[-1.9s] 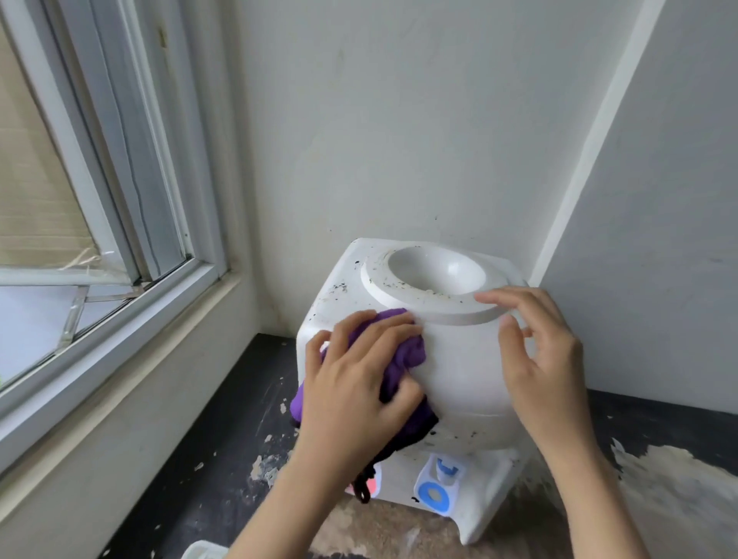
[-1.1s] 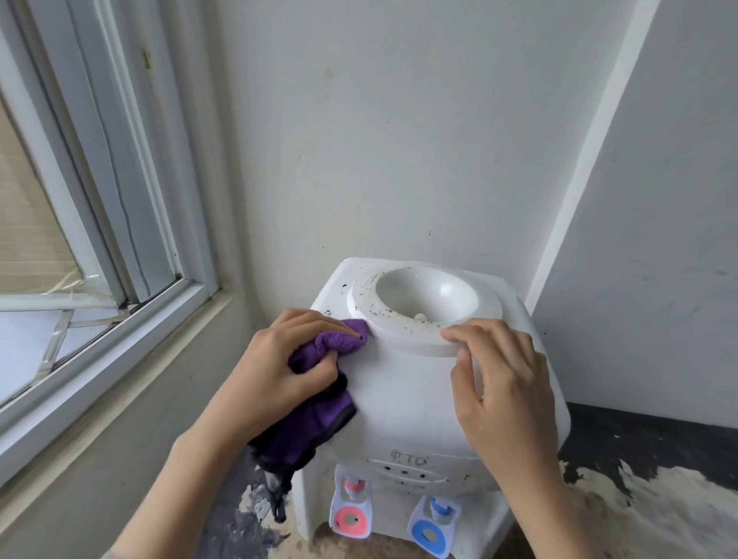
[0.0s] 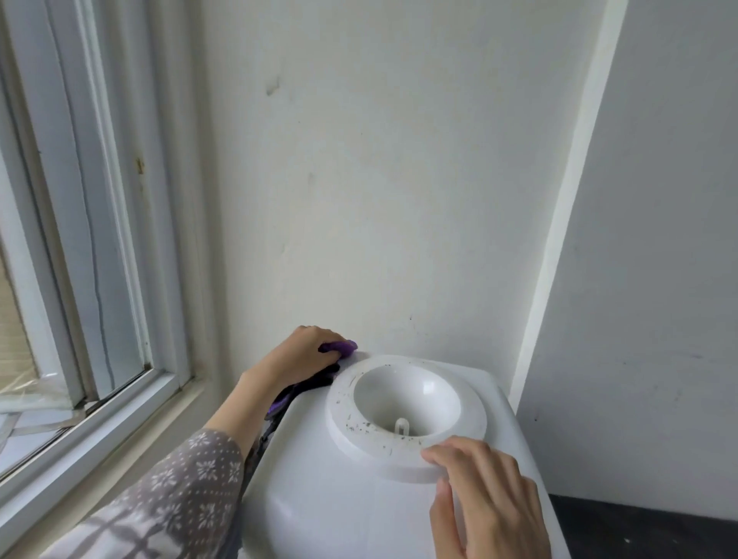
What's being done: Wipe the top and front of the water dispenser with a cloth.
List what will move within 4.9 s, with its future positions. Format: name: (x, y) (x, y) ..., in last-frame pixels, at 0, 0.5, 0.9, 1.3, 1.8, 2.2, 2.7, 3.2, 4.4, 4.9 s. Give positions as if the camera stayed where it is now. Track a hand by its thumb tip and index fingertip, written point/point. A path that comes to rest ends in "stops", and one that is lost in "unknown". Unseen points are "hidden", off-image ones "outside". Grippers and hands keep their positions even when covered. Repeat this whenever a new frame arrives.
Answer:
purple cloth with black trim: (311, 376) (298, 381) (284, 368) (311, 356) (407, 361) (380, 353) (284, 358) (274, 391) outside outside
left hand: (329, 349)/(349, 348) (318, 348)/(340, 348) (299, 330)/(318, 328) (321, 331)/(338, 328) (423, 347)/(441, 357) (375, 346)/(404, 356) (291, 336)/(320, 333) (271, 358)/(301, 349) (243, 544)/outside (239, 495)/(273, 453)
right hand: (446, 490)/(425, 457) (446, 490)/(422, 461) (493, 401)/(471, 401) (466, 361)/(444, 350) (500, 345)/(465, 337) (503, 349)/(467, 339) (500, 347)/(462, 345) (498, 354)/(464, 354) (505, 388)/(475, 405) (358, 477)/(347, 442)

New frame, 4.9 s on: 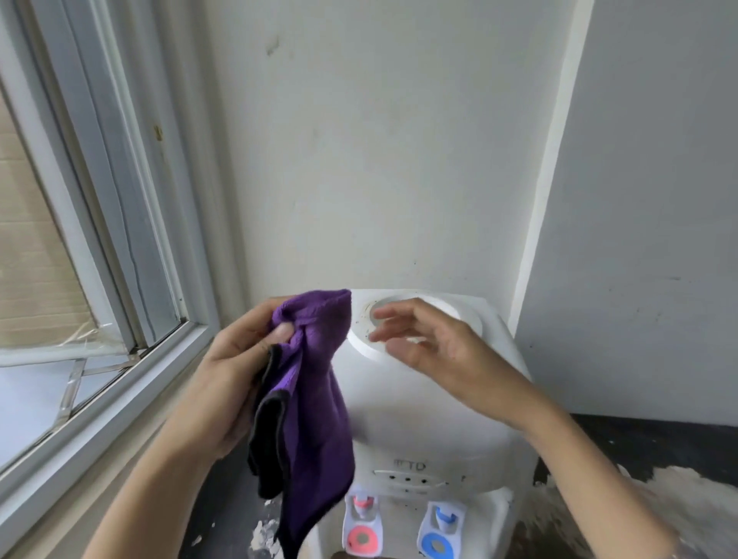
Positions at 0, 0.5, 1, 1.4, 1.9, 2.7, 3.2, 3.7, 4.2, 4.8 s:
purple cloth with black trim: (307, 415) (402, 405) (546, 340) (475, 346) (430, 309) (400, 345) (510, 357) (522, 373) (445, 365) (434, 399)
left hand: (301, 340)/(320, 320) (375, 335)/(394, 321) (360, 332)/(385, 318) (332, 321)/(339, 303) (319, 323)/(331, 298) (309, 333)/(324, 303) (310, 336)/(329, 306) stops
right hand: (380, 346)/(370, 325) (416, 361)/(410, 367) (550, 303)/(536, 295) (452, 300)/(455, 305) (408, 299)/(389, 281) (422, 337)/(378, 360) (498, 325)/(446, 317) (500, 333)/(452, 320) (428, 359)/(387, 333) (441, 437)/(406, 396)

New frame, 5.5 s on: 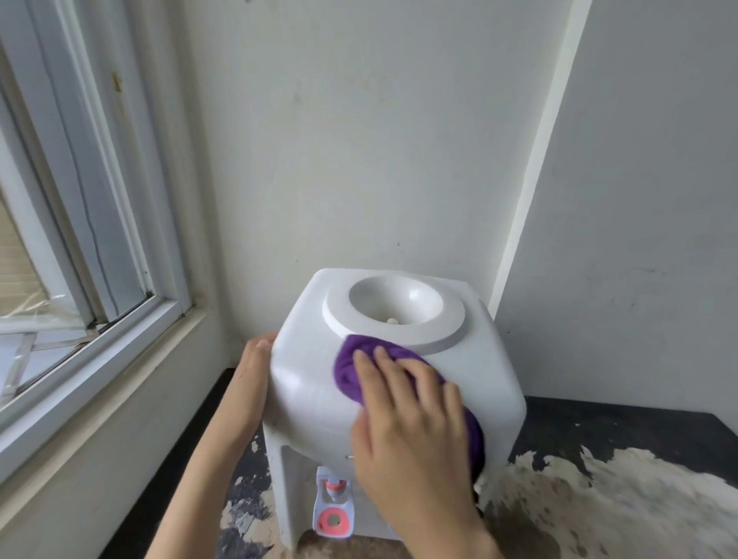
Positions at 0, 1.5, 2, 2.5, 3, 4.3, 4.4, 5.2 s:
purple cloth with black trim: (398, 380) (435, 294) (378, 297) (367, 284) (316, 294) (476, 451) (496, 458) (434, 478)
left hand: (278, 338)/(302, 344) (290, 395)/(256, 334) (290, 391)/(257, 336) (293, 403)/(240, 332) (292, 393)/(224, 327) (295, 408)/(260, 353) (297, 410)/(263, 353) (298, 471)/(262, 406)
right hand: (363, 407)/(359, 368) (418, 258)/(406, 252) (342, 274)/(317, 272) (330, 265)/(302, 265) (293, 298)/(288, 303) (478, 491)/(445, 484) (513, 492)/(475, 483) (449, 488)/(421, 464)

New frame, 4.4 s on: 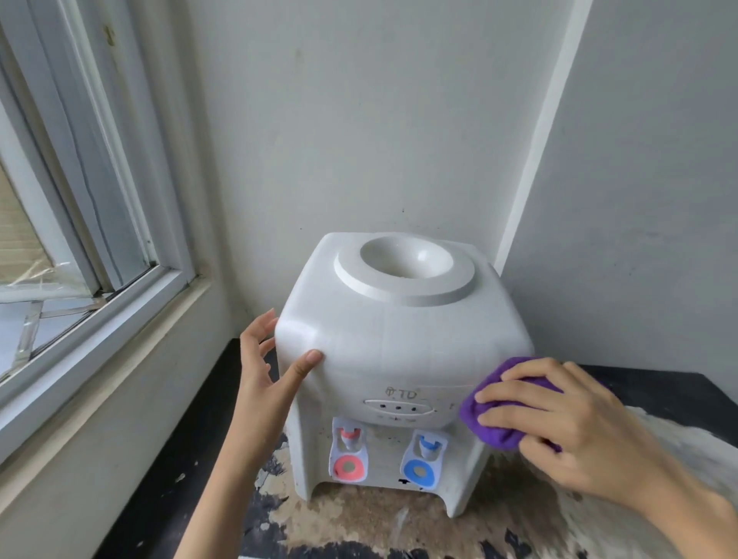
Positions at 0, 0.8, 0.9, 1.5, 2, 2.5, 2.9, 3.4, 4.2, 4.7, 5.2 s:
purple cloth with black trim: (510, 403) (448, 425) (447, 444) (405, 435) (448, 431) (348, 439) outside (405, 553) (502, 411) (491, 443) (513, 498)
left hand: (320, 358)/(280, 310) (319, 419)/(281, 361) (323, 430)/(282, 370) (331, 448)/(286, 398) (318, 440)/(287, 404) (312, 437)/(288, 401) (334, 520)/(337, 486) (393, 495)/(387, 484) (423, 466)/(430, 458) (423, 452)/(425, 449) (425, 460)/(426, 453)
right hand: (526, 432)/(489, 427) (462, 435)/(437, 411) (461, 449)/(432, 427) (415, 452)/(397, 408) (452, 435)/(472, 386) (311, 452)/(297, 406) (359, 523)/(357, 506) (427, 550)/(432, 547) (437, 416)/(487, 374) (462, 446)/(504, 413) (512, 482)/(513, 483)

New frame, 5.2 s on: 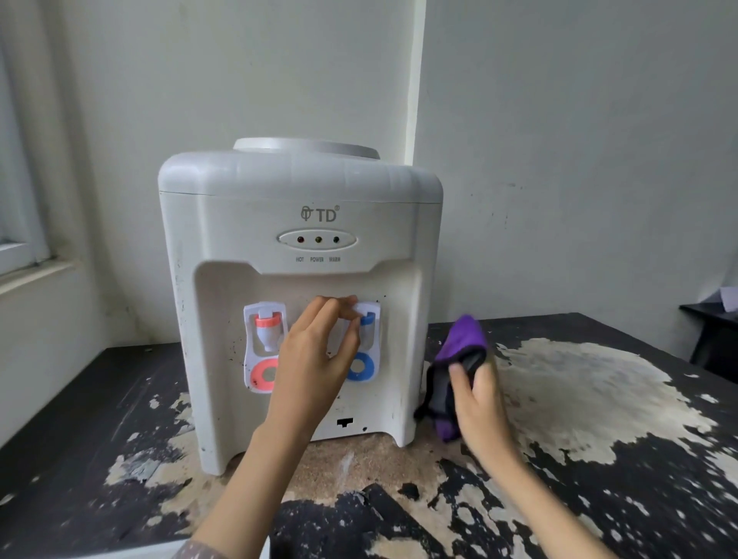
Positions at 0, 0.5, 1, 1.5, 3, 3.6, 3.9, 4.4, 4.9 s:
purple cloth with black trim: (453, 371) (417, 381) (416, 426) (425, 312) (427, 268) (308, 270) (351, 264) (300, 271) (387, 268)
left hand: (356, 321)/(357, 322) (352, 323)/(356, 321) (354, 323)/(358, 320) (354, 327)/(357, 323) (281, 338)/(292, 336) (224, 332)/(244, 331) (223, 314)/(175, 278) (219, 324)/(167, 299) (217, 326)/(167, 310)
right hand: (449, 354)/(450, 357) (394, 381)/(421, 361) (419, 443)/(424, 406) (426, 333)/(430, 283) (432, 262)/(429, 217) (269, 299)/(248, 264) (374, 267)/(344, 230) (320, 276)/(296, 242) (388, 278)/(383, 233)

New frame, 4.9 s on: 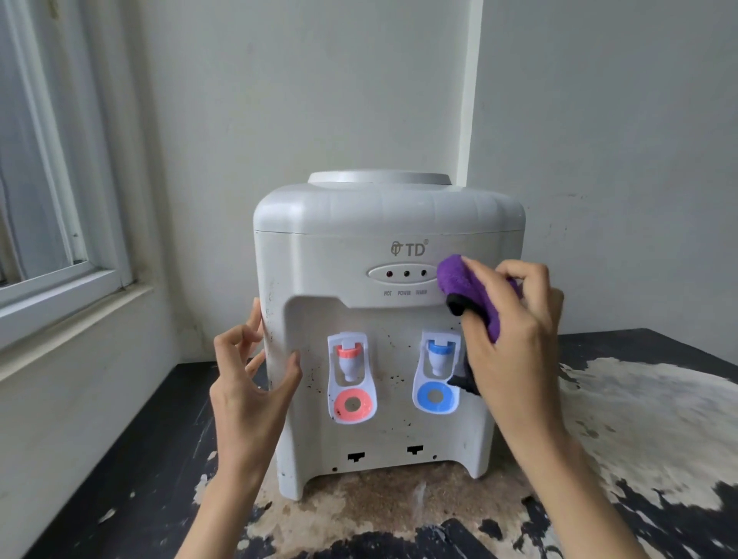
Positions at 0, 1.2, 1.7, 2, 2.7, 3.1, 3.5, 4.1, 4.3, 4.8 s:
purple cloth with black trim: (473, 300) (408, 252) (325, 365) (297, 246) (329, 444) (355, 468) (355, 438) (322, 477) (321, 483) (377, 484)
left hand: (301, 356)/(260, 343) (302, 358)/(267, 349) (292, 416)/(263, 375) (212, 406)/(215, 392) (220, 419)/(231, 395) (239, 429)/(249, 431) (260, 447)/(256, 450) (262, 454)/(262, 437) (264, 451)/(263, 433) (350, 439)/(353, 421)
right hand: (473, 309)/(470, 264) (407, 257)/(426, 207) (301, 363)/(271, 341) (258, 240)/(249, 241) (292, 494)/(280, 468) (348, 489)/(326, 491) (361, 445)/(344, 407) (338, 490)/(319, 477) (343, 487)/(316, 476) (381, 440)/(352, 424)

